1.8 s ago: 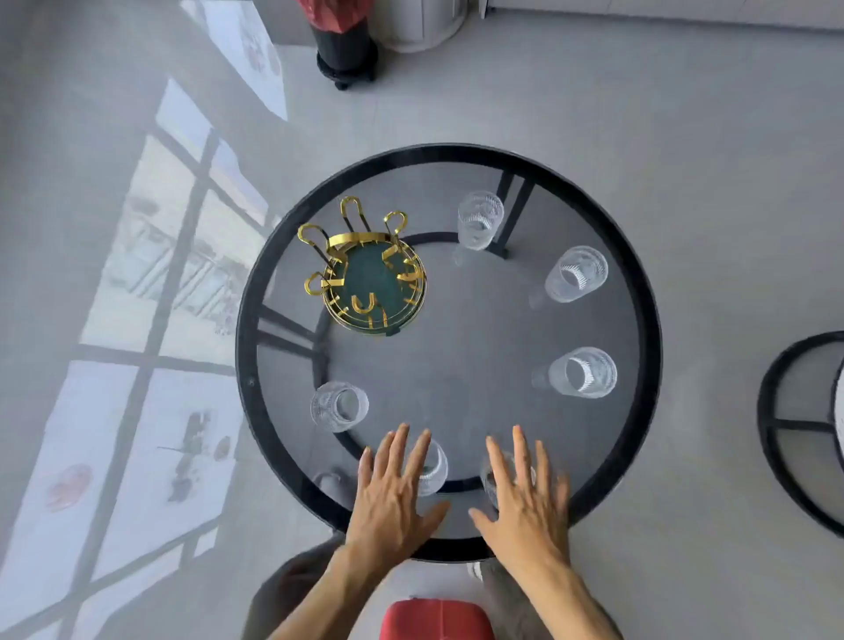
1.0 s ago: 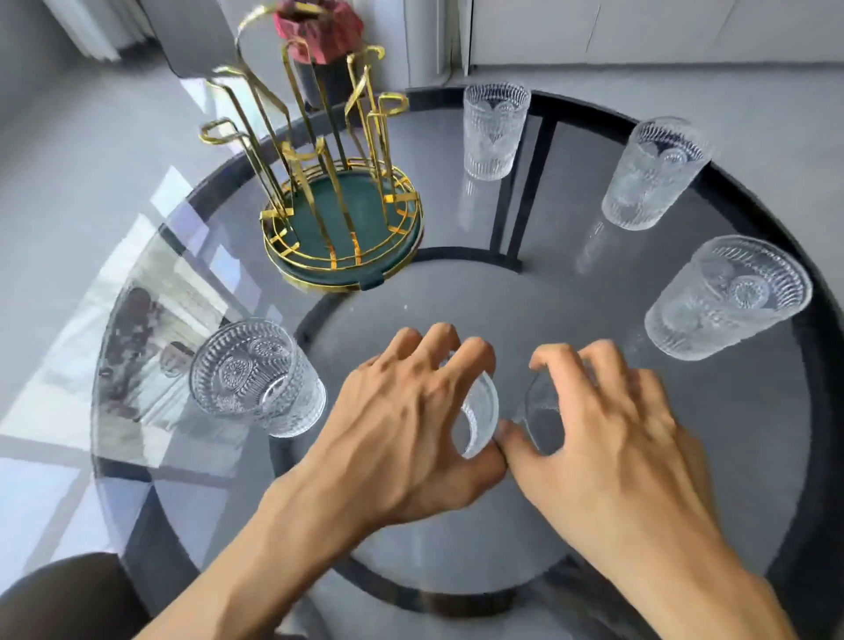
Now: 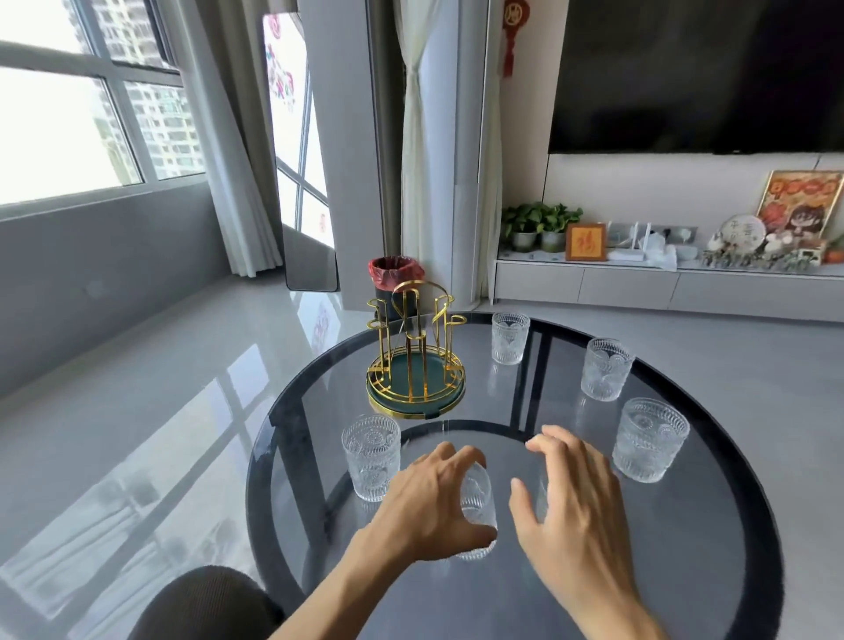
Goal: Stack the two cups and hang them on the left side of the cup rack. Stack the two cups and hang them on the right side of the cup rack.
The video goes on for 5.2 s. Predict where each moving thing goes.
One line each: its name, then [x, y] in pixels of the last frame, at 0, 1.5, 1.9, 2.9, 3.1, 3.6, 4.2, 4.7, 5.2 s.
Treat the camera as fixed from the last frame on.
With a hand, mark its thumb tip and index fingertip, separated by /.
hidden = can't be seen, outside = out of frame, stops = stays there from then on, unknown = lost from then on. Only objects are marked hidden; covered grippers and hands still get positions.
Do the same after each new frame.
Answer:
ribbed clear glass cup: [472, 509] [406, 328] [409, 353] [415, 347] stops
ribbed clear glass cup: [372, 457] [372, 457] [372, 457] [389, 431] [419, 381] [482, 297] [461, 330] [461, 336] [456, 329]
left hand: [499, 526]/[487, 458] [382, 311]/[413, 273] [383, 321]/[415, 275] [409, 435]/[387, 385] [427, 393]/[397, 348] [425, 296]/[420, 281] [417, 295]/[425, 273] [422, 297]/[424, 273] [465, 357]/[457, 322]
right hand: [512, 485]/[524, 445] [398, 339]/[410, 301] [397, 361]/[408, 328] [421, 407]/[430, 392] [440, 362]/[430, 370] [479, 285]/[498, 269] [447, 334]/[451, 303] [453, 338]/[454, 308] [503, 366]/[502, 339]

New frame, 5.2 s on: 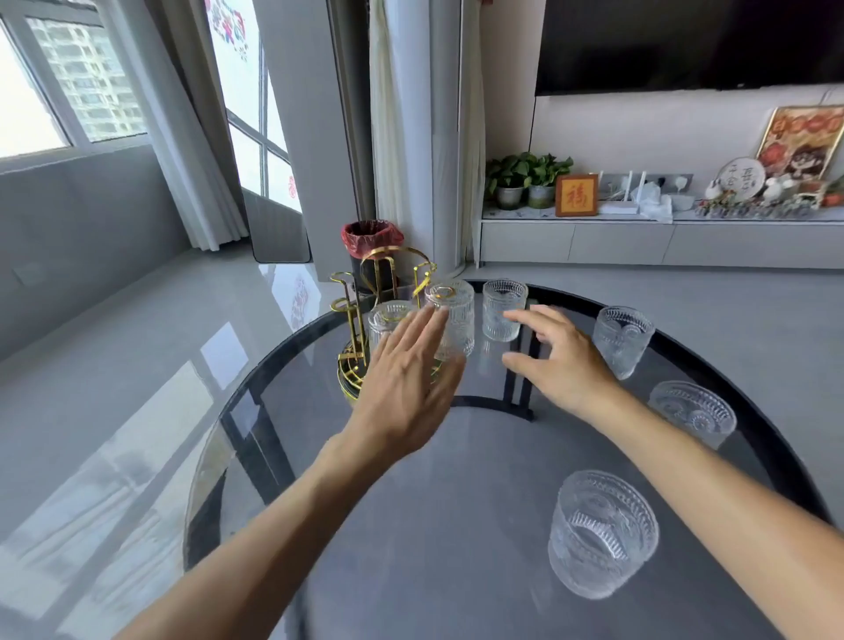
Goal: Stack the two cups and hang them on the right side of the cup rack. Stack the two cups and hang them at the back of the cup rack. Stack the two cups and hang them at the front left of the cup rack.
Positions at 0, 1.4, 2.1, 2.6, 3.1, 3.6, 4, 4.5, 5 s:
ribbed clear glass cup: [600, 533] [478, 322] [453, 235] [433, 268] [428, 283] [428, 276] stops
ribbed clear glass cup: [690, 417] [690, 417] [690, 417] [690, 417] [690, 417] [690, 417] [690, 417] [623, 439] [397, 361]
left hand: [457, 354]/[443, 306] [463, 361]/[444, 288] [380, 270]/[390, 248] [368, 267]/[388, 250] [371, 273]/[387, 246] [497, 357]/[478, 281] [587, 456]/[571, 370] [532, 444]/[521, 398] [378, 351]/[381, 342]
right hand: [505, 359]/[502, 322] [506, 290]/[500, 307] [450, 228]/[452, 205] [430, 270]/[422, 250] [431, 284]/[424, 271] [514, 337]/[492, 326] [641, 441]/[637, 399] [596, 444]/[652, 381] [398, 372]/[425, 320]

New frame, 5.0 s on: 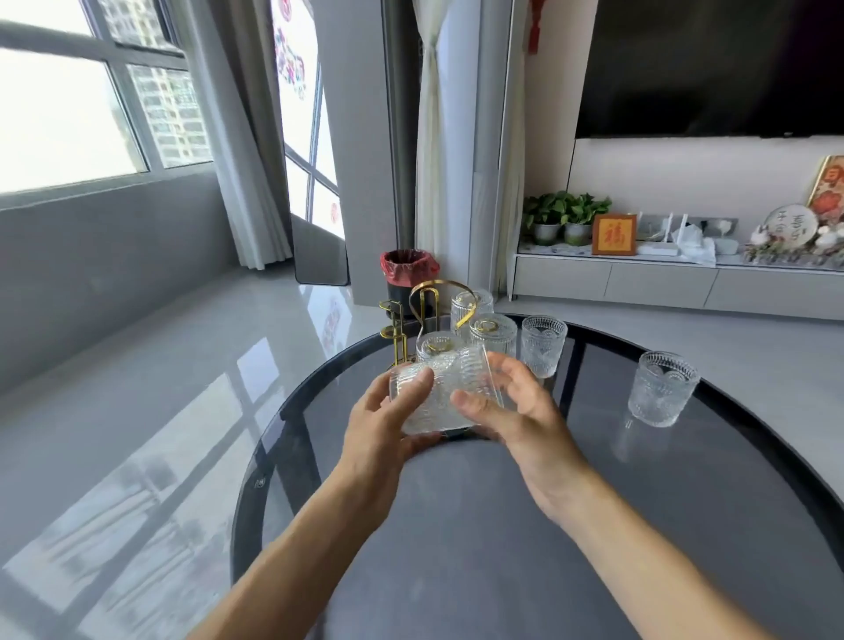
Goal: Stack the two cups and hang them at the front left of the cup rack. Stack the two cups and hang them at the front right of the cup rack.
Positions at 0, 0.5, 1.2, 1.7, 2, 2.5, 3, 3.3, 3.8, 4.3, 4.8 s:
ribbed clear glass cup: [446, 389] [362, 334] [393, 359] stops
ribbed clear glass cup: [662, 388] [662, 388] [662, 388] [662, 388] [662, 388] [662, 388] [662, 382] [625, 409] [532, 375] [380, 268] [411, 270]
left hand: [432, 379]/[431, 370] [380, 327]/[342, 288] [410, 361]/[399, 312] [398, 354]/[395, 301] [511, 440]/[530, 396] [596, 480]/[568, 436] [597, 476]/[570, 431] [593, 467]/[561, 421] [528, 421]/[498, 371] [372, 261]/[348, 231] [422, 261]/[412, 233]
right hand: [452, 400]/[474, 353] [428, 298]/[421, 280] [420, 290]/[421, 291] [446, 312]/[445, 287] [568, 390]/[575, 355] [658, 439]/[707, 422] [632, 395]/[683, 385] [594, 423]/[624, 414] [519, 403]/[514, 376] [456, 267]/[451, 261] [447, 284]/[429, 273]

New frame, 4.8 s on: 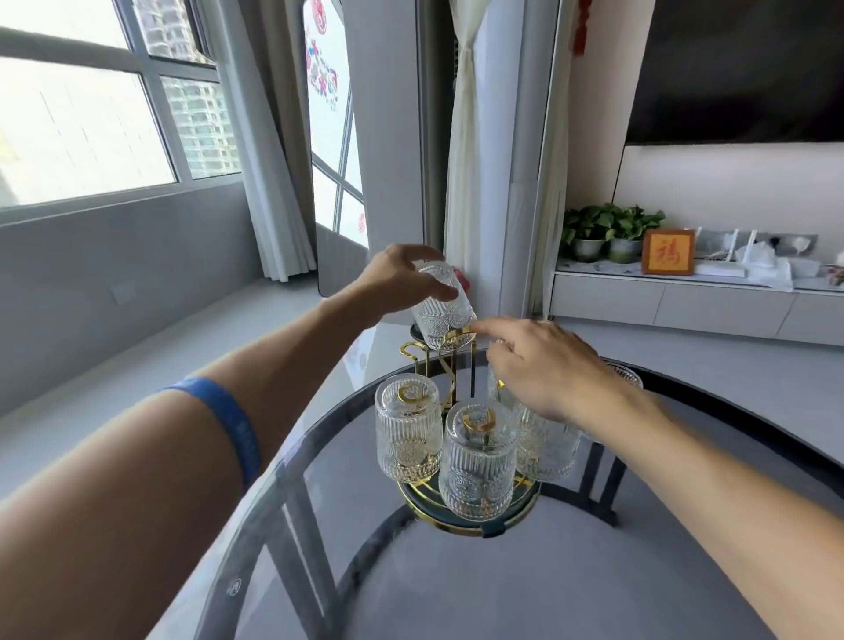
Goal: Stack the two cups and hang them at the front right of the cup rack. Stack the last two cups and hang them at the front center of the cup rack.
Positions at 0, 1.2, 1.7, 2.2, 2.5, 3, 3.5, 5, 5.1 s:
ribbed clear glass cup: [442, 306] [459, 353] stops
ribbed clear glass cup: [622, 380] [622, 380] [622, 380] [622, 380] [606, 394] [649, 470] outside [404, 341] [405, 347]
left hand: [456, 294]/[443, 257] [467, 328]/[469, 269] [657, 456]/[660, 349] [660, 446]/[601, 366] [642, 417]/[570, 379] [685, 510]/[632, 465] outside/[648, 580] [418, 358]/[393, 296] [420, 366]/[400, 304]
right hand: [492, 334]/[466, 314] [561, 372]/[554, 327] [718, 546]/[711, 471] [705, 584]/[714, 515] [708, 585]/[708, 519] [714, 573]/[726, 502] outside/[713, 505] [470, 348]/[459, 327] [473, 349]/[460, 329]

